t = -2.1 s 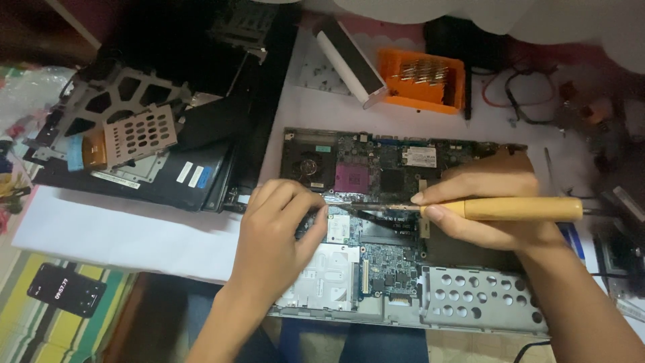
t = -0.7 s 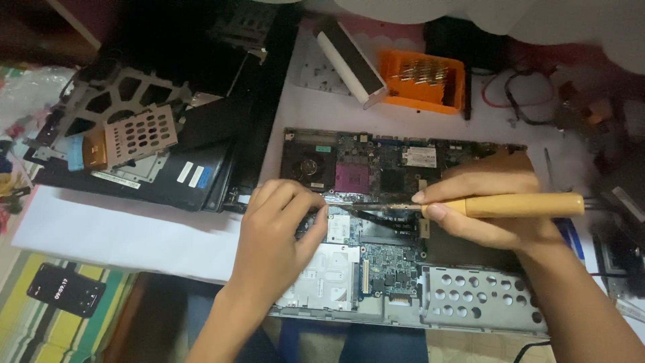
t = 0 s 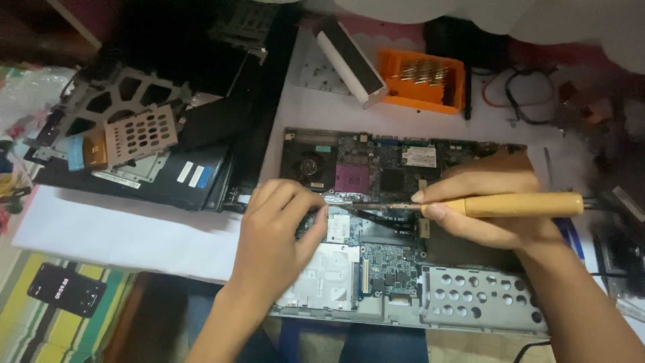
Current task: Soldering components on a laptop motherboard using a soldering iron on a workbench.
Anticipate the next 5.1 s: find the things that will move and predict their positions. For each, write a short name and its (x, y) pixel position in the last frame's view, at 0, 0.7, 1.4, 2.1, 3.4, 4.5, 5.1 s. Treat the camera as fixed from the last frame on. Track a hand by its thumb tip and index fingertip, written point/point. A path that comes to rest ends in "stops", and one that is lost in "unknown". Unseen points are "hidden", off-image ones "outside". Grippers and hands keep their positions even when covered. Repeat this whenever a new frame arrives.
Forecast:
right hand: (429, 213)/(420, 200) (429, 212)/(419, 200) (427, 212)/(421, 200) (428, 213)/(428, 196) (430, 200)/(423, 193) (429, 208)/(428, 199) (426, 210)/(431, 205)

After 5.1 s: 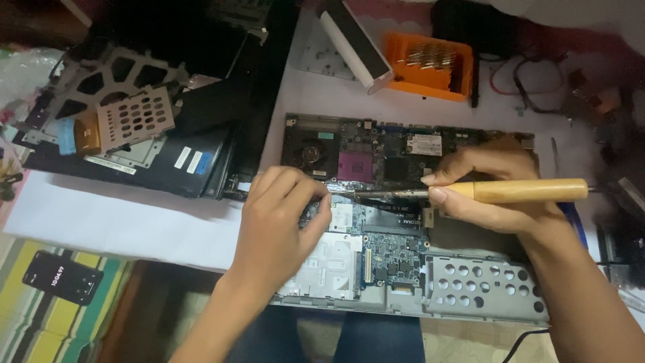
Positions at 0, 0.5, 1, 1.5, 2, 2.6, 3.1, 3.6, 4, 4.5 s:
right hand: (432, 198)/(437, 194) (432, 198)/(444, 200) (433, 198)/(438, 194) (433, 199)/(444, 199) (440, 192)/(434, 183) (433, 194)/(434, 186) (432, 193)/(432, 186) (432, 191)/(426, 177) (433, 193)/(427, 181) (436, 194)/(435, 182)

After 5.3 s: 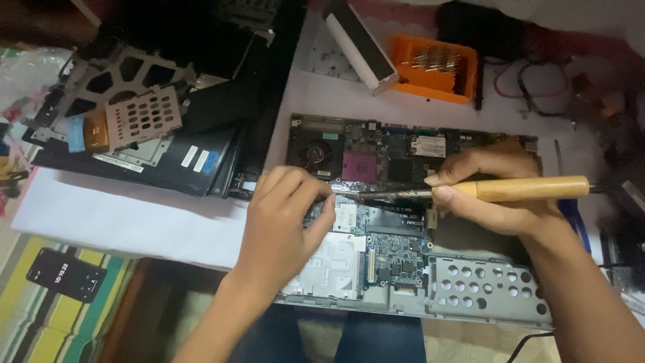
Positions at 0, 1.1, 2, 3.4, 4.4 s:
left hand: (329, 199)/(327, 199) (331, 198)/(330, 199) (339, 199)/(336, 195) (340, 198)/(340, 195) (340, 201)/(341, 194)

